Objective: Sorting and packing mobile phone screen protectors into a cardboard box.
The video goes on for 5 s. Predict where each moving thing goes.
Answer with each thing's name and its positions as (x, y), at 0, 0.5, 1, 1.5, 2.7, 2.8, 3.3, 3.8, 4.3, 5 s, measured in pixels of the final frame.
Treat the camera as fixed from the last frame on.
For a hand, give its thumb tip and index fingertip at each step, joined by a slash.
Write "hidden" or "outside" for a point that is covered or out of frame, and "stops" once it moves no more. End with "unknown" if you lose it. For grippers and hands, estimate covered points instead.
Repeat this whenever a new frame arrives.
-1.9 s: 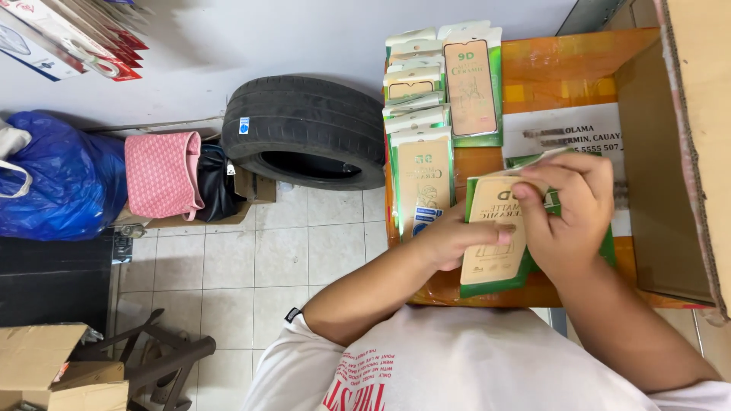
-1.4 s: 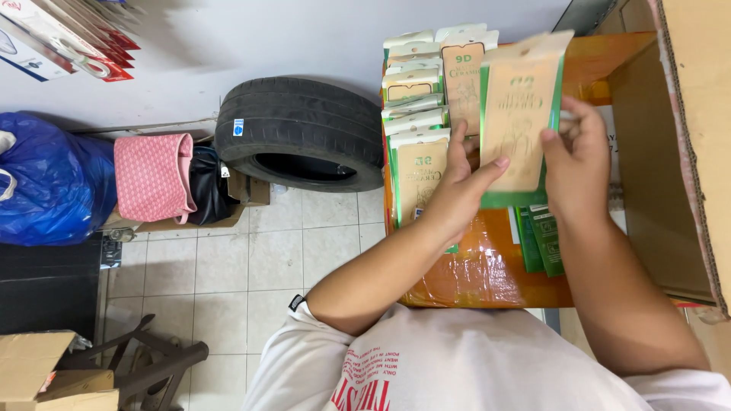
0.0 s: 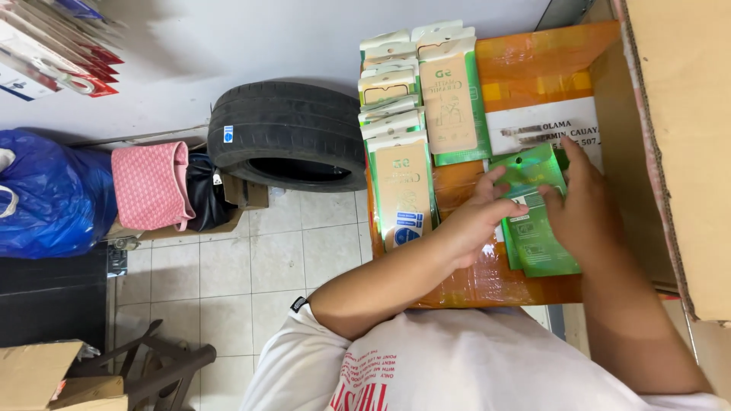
green cardboard sleeve: (539, 211) (491, 238) (476, 268) (504, 265) (473, 245) (458, 238) (479, 222) (460, 119) (453, 125) (453, 125)
black-rimmed screen protector with blue sticker: hidden hidden hidden (521, 248) (544, 262) (483, 256) (483, 209) (459, 112) (450, 120) (450, 120)
green cardboard sleeve: hidden hidden (552, 205) (552, 205) (552, 205) (552, 205) (552, 205) (552, 205) (552, 205) (558, 220)
left hand: (520, 207)/(502, 168) (467, 238)/(515, 207) (484, 288)/(514, 238) (500, 329)/(524, 239) (457, 260)/(499, 238) (440, 237)/(499, 229) (486, 228)/(494, 200) (502, 213)/(464, 153) (495, 205)/(461, 156) (532, 237)/(527, 188)
right hand: (541, 188)/(569, 138) (527, 199)/(553, 167) (531, 206)/(529, 182) (557, 217)/(557, 204) (561, 191)/(559, 187) (536, 194)/(533, 188) (510, 190)/(515, 163) (480, 84)/(483, 71) (486, 96)/(509, 69) (552, 180)/(593, 121)

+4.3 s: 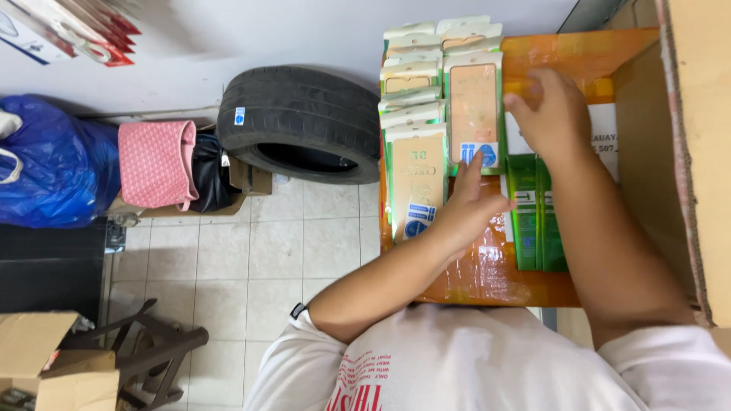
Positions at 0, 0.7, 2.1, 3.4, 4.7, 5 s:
green cardboard sleeve: (556, 217) (574, 215) (513, 265) (491, 256) (485, 123) (465, 132)
9D screen protector with green and pink sticker: hidden hidden (526, 275) (602, 253) (487, 112) (459, 121)
left hand: (511, 204)/(478, 153) (544, 239)/(542, 191) (494, 342)/(516, 223) (468, 307)/(506, 266) (499, 220)/(473, 160) (494, 209)/(474, 153)
right hand: (509, 96)/(534, 71) (567, 185)/(615, 129) (554, 270)/(551, 249) (613, 214)/(610, 213) (510, 104)/(515, 91) (487, 115)/(491, 103)

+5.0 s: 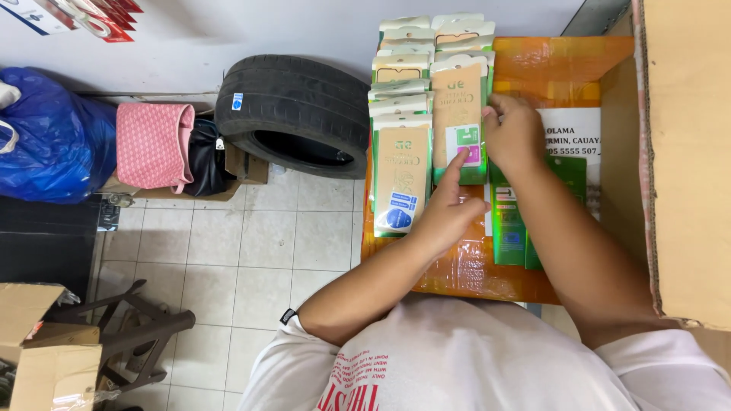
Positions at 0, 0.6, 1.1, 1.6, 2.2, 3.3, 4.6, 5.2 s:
green cardboard sleeve: (568, 188) (550, 211) (510, 216) (438, 226) (448, 253) (471, 248) (486, 135) (461, 138)
tan 9D screen protector in clear wrap: hidden hidden hidden hidden (445, 264) (547, 266) (491, 123) (445, 124)
left hand: (486, 205)/(471, 148) (511, 220)/(517, 177) (507, 235)/(522, 214) (465, 263)/(505, 186) (457, 309)/(493, 235) (469, 296)/(494, 261) (498, 221)/(474, 158) (480, 190)/(464, 154)
right hand: (487, 110)/(493, 99) (519, 184)/(553, 140) (481, 194)/(520, 152) (508, 206)/(519, 179) (486, 275)/(485, 259) (603, 214)/(602, 211) (503, 121)/(529, 81) (507, 128)/(529, 107)

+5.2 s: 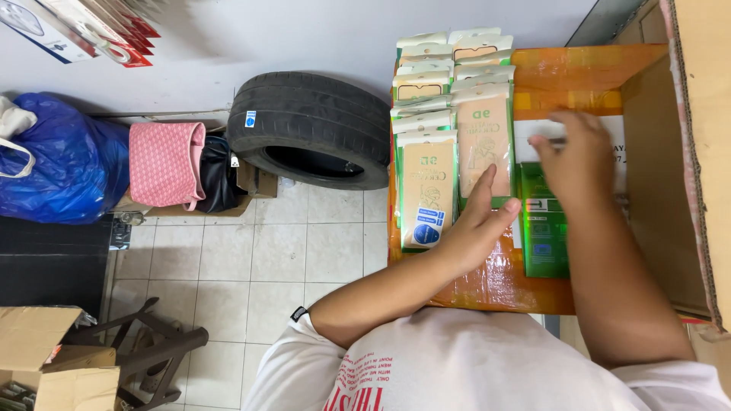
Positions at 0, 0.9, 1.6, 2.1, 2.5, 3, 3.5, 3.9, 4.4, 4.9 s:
tan 9D screen protector in clear wrap: (484, 142) (499, 147) stops
green cardboard sleeve: (545, 223) (575, 252) (531, 296) (534, 270) (535, 267) (535, 266) (521, 255) (525, 229) (497, 187) (485, 177)
101D screen protector with green and pink sticker: hidden hidden (546, 280) (562, 283) (562, 264) (684, 277) (546, 255) (558, 225) (502, 182) (483, 169)
left hand: (517, 204)/(493, 167) (520, 235)/(525, 199) (500, 334)/(543, 259) (504, 327)/(531, 233) (509, 327)/(541, 244) (499, 326)/(537, 269) (502, 279)/(545, 241) (519, 250)/(528, 217) (517, 236)/(505, 190) (548, 268)/(542, 223)
right hand: (533, 141)/(554, 120) (604, 213)/(618, 195) (578, 218)/(607, 219) (567, 274)/(562, 245) (569, 262)/(565, 244) (709, 217)/(682, 209) (556, 206)/(562, 210) (559, 218)/(555, 203) (505, 167)/(523, 156) (522, 203)/(550, 153)

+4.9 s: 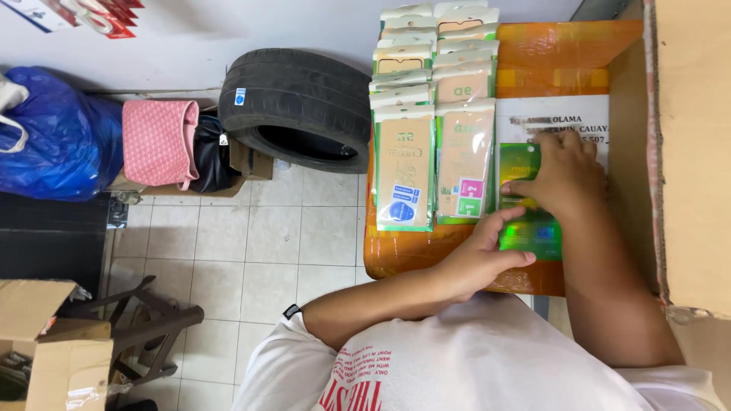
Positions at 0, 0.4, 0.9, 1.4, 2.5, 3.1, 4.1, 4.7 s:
green cardboard sleeve: (529, 202) (547, 246) (420, 246) (410, 231) (441, 246) (431, 223) (464, 177) (456, 167)
black-rimmed 9D screen protector with blue sticker: hidden hidden hidden (479, 229) (483, 228) (489, 230) (477, 174) (465, 169)
left hand: (529, 256)/(526, 211) (528, 259)/(515, 210) (453, 264)/(504, 231) (453, 296)/(487, 242) (455, 309)/(497, 227) (414, 215)/(482, 214) (474, 248)/(477, 185) (467, 236)/(485, 182)
right hand: (508, 191)/(538, 139) (551, 178)/(560, 173) (511, 209)/(513, 190) (512, 191)/(515, 174) (494, 238)/(486, 219) (520, 184)/(523, 191) (490, 165)/(525, 126) (488, 200)/(497, 180)

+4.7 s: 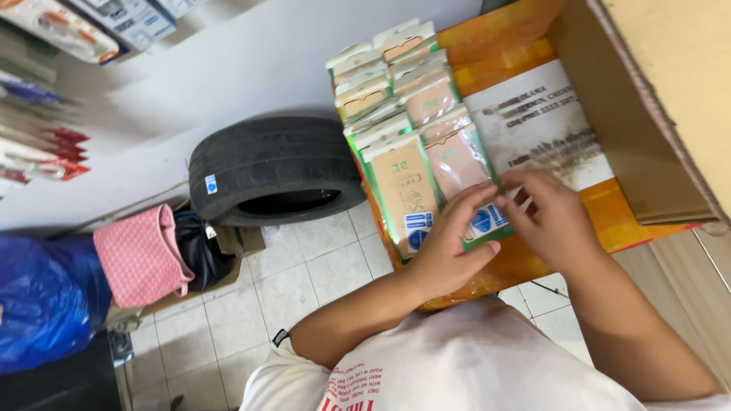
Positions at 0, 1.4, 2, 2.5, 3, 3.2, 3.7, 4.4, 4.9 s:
green cardboard sleeve: (466, 185) hidden hidden hidden hidden hidden (501, 162) stops
black-rimmed 9D screen protector with blue sticker: (463, 177) (489, 157) stops
green cardboard sleeve: hidden hidden outside outside outside (624, 228) (606, 176) (617, 193) (551, 229)
bunch of green screen protector packs: hidden outside outside outside outside (700, 215) (651, 204) (652, 207) (652, 211)
left hand: (496, 244)/(494, 187) outside outside outside (726, 245)/(700, 115) (610, 257)/(566, 167) (576, 167)/(597, 164) (595, 165)/(583, 134) (572, 264)/(584, 214)
right hand: (501, 201)/(501, 179) outside outside unknown

